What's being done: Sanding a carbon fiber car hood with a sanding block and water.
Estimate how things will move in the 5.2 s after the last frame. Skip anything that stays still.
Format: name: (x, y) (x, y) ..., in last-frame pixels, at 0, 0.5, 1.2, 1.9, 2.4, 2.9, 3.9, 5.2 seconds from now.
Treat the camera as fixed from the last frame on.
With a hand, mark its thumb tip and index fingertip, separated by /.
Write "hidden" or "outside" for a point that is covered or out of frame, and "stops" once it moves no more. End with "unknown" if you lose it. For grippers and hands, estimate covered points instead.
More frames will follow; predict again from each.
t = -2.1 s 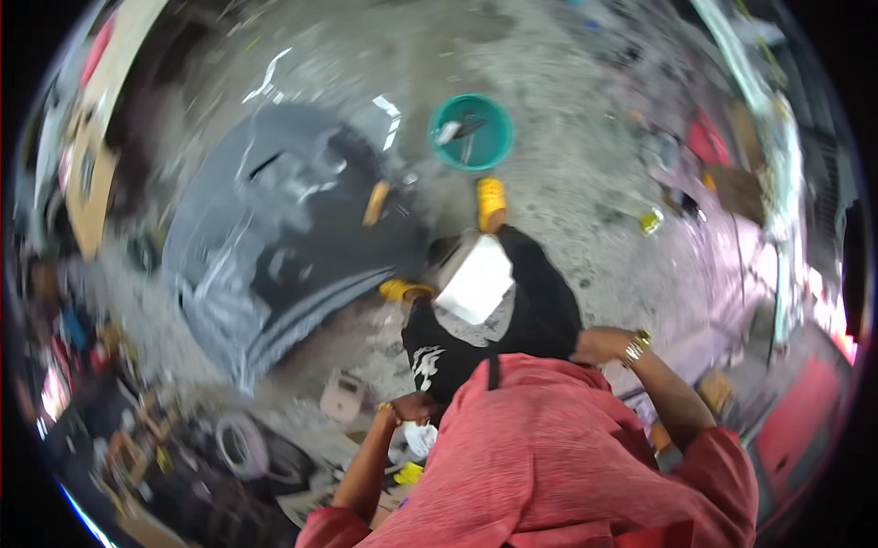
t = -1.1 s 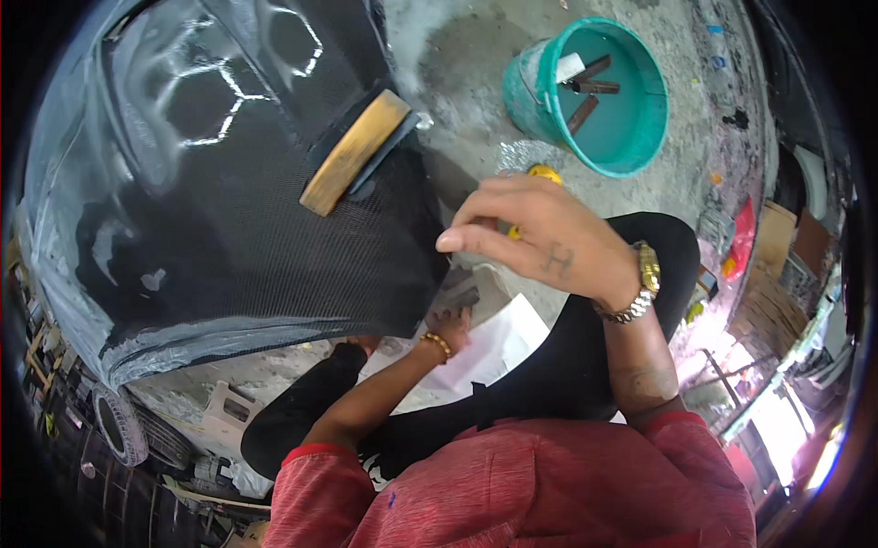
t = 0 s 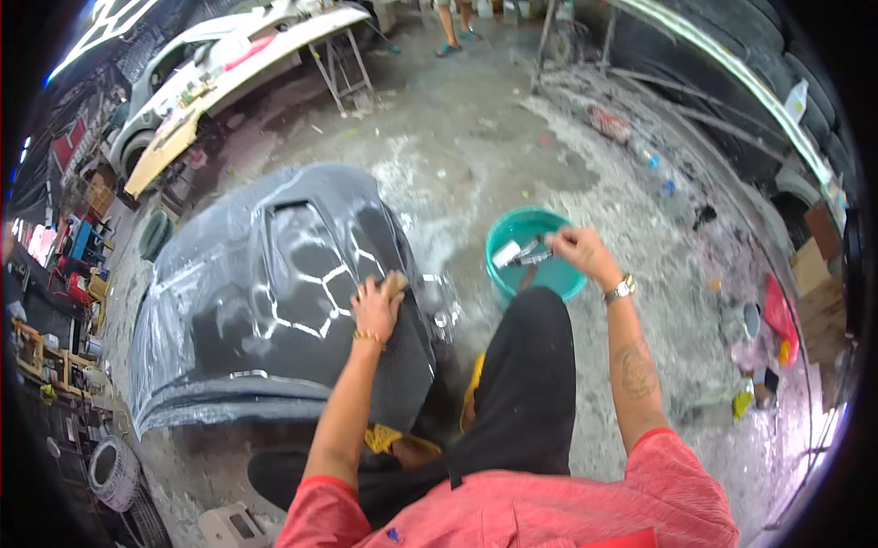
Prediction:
wooden sanding block with dark sandpaper: (384, 289) (389, 332) (393, 324) (327, 300) (350, 331) (365, 375) (342, 361) (347, 437)
left hand: (398, 299)/(388, 275) (391, 304)/(388, 293) (372, 295)/(382, 292) (342, 297)/(334, 284) (361, 333)/(353, 313) (375, 368)/(367, 344) (355, 362)/(346, 344) (337, 433)/(331, 419)
right hand: (544, 241)/(552, 249) (573, 281)/(580, 281) (412, 282)/(417, 291) (403, 301)/(425, 293) (406, 300)/(439, 291) (407, 298)/(440, 292) (417, 287)/(441, 290) (437, 279)/(460, 276)

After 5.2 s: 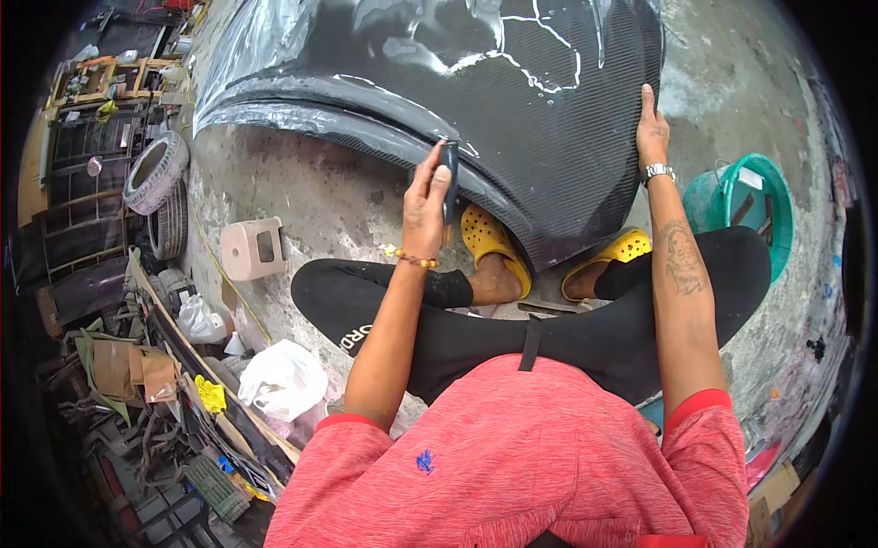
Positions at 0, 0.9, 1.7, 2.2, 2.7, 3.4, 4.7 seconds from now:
wooden sanding block with dark sandpaper: (449, 185) (489, 208) (469, 208) (477, 217) (456, 185) (412, 170) (486, 208)
left hand: (440, 173)/(439, 152) (491, 199)/(487, 170) (477, 207)/(475, 180) (490, 220)/(492, 190) (468, 180)/(463, 156) (432, 178)/(427, 154) (505, 225)/(543, 211)
right hand: (638, 87)/(668, 108) (643, 90)/(636, 113) (640, 85)/(639, 113) (643, 80)/(641, 108) (658, 85)/(668, 105) (643, 86)/(642, 111) (642, 80)/(636, 111)

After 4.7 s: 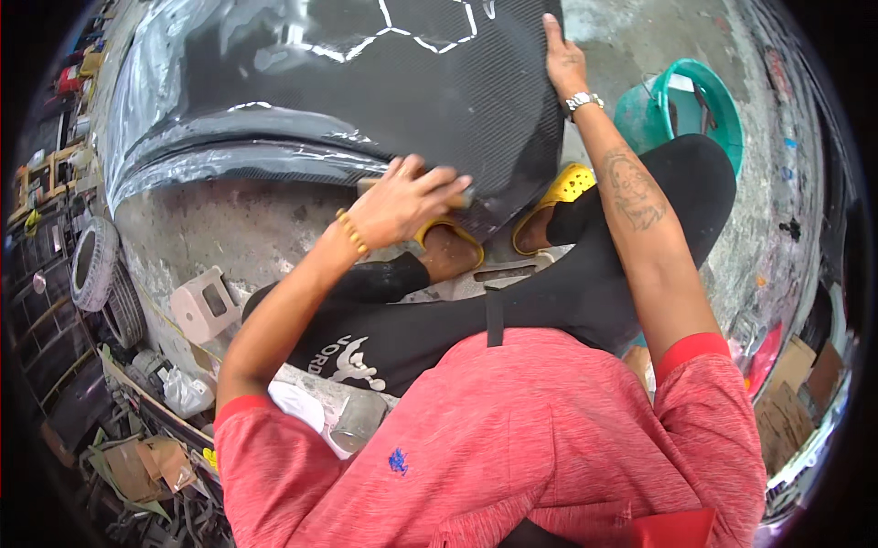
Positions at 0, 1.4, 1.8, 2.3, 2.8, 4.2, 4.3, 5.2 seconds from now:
wooden sanding block with dark sandpaper: (414, 193) (452, 224) (465, 208) (480, 130) (476, 98) outside (494, 38) (476, 160)
left hand: (440, 205)/(474, 179) (473, 230)/(505, 199) (493, 209)/(512, 173) (491, 130)/(502, 94) (485, 103)/(492, 65) (490, 13)/outside (495, 55)/(506, 21) (510, 171)/(531, 135)
right hand: (548, 14)/(549, 46) (516, 21)/(499, 43) (535, 32)/(514, 54) (542, 38)/(526, 73) (537, 39)/(523, 80) (509, 26)/(496, 47) (514, 29)/(509, 48) (509, 19)/(510, 38)

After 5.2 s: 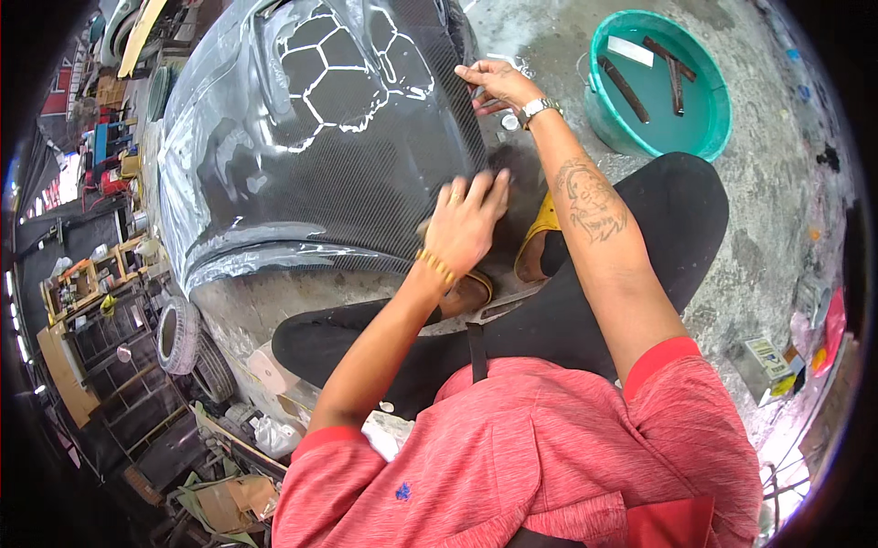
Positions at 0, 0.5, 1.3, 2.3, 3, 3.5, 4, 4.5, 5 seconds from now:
wooden sanding block with dark sandpaper: (460, 212) (450, 245) (450, 109) (568, 212) (588, 201) (554, 185) (540, 152) (519, 176) (508, 141)
left hand: (496, 212)/(504, 174) (476, 235)/(485, 199) (464, 109)/(452, 89) (307, 119)/(294, 100) (322, 92)/(308, 77) (319, 115)/(302, 93) (317, 125)/(300, 105) (315, 159)/(297, 137) (317, 165)/(300, 143)
right hand: (456, 64)/(468, 80) (467, 59)/(472, 78) (468, 96)/(473, 101) (552, 163)/(566, 168) (574, 175)/(586, 158) (546, 180)/(548, 159) (537, 134)/(539, 117) (511, 157)/(510, 136) (500, 133)/(497, 112)

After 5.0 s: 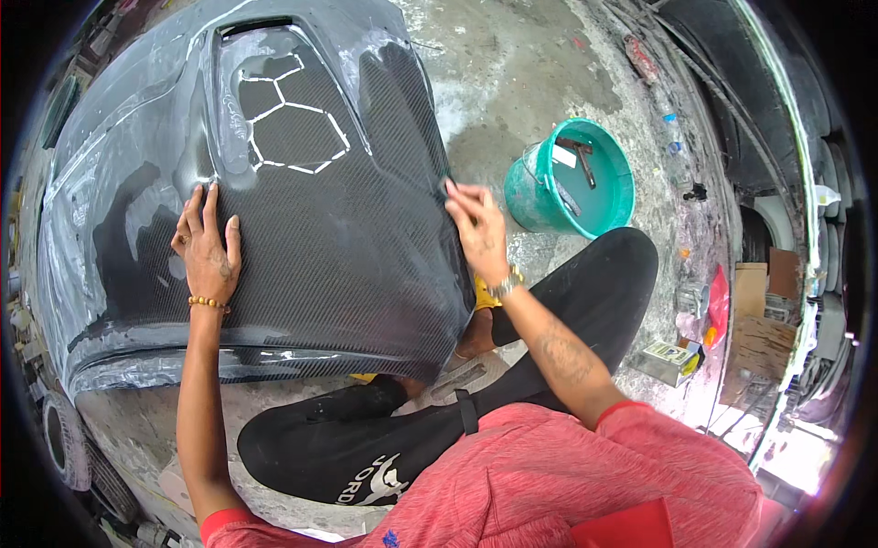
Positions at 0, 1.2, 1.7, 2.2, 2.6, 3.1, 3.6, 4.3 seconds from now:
wooden sanding block with dark sandpaper: (453, 203) (427, 61) (419, 53) (417, 61) (425, 47) (440, 53) (441, 100) (395, 149)
left hand: (228, 220)/(211, 188) (230, 239)/(212, 202) (229, 242)/(210, 203) (234, 239)/(215, 202) (239, 231)/(219, 195) (239, 232)/(220, 195) (229, 224)/(212, 190) (210, 242)/(192, 209)
right hand: (445, 194)/(444, 173) (412, 71)/(410, 57) (412, 65)/(410, 53) (413, 69)/(407, 57) (423, 56)/(419, 42) (430, 63)/(429, 47) (432, 111)/(431, 95) (396, 144)/(392, 125)

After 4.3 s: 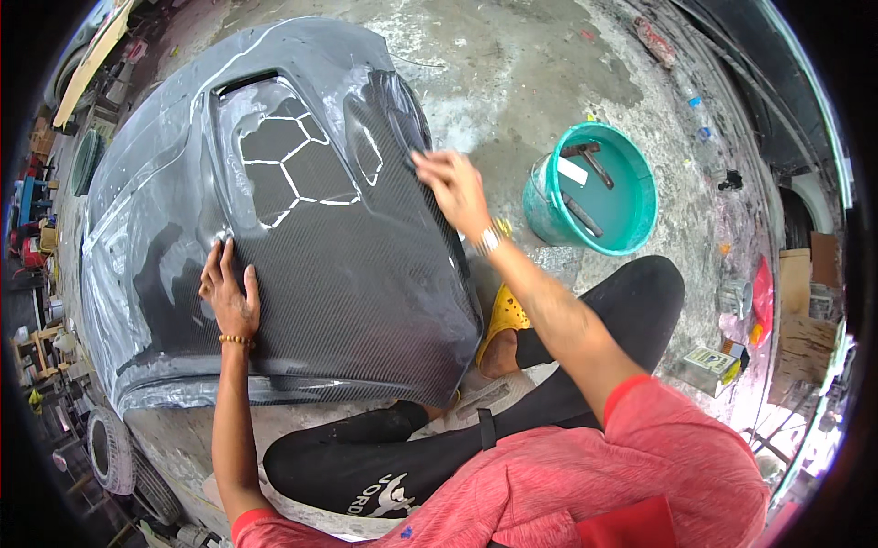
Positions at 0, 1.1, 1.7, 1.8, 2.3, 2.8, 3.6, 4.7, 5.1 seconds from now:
wooden sanding block with dark sandpaper: (420, 170) (460, 223) (467, 173) (467, 215) (559, 131) (518, 158) (433, 217) (394, 304) (397, 316)
left hand: (249, 267)/(229, 238) (252, 235)/(235, 209) (263, 224)/(247, 198) (260, 229)/(243, 204) (249, 235)/(232, 210) (259, 236)/(243, 211) (436, 240)/(416, 203) (415, 292)/(411, 280) (423, 318)/(426, 298)
right hand: (420, 164)/(414, 146) (460, 219)/(460, 199) (460, 182)/(461, 164) (458, 219)/(458, 199) (549, 134)/(547, 126) (576, 218)/(576, 208) (443, 189)/(439, 182) (474, 169)/(450, 179) (486, 166)/(463, 175)

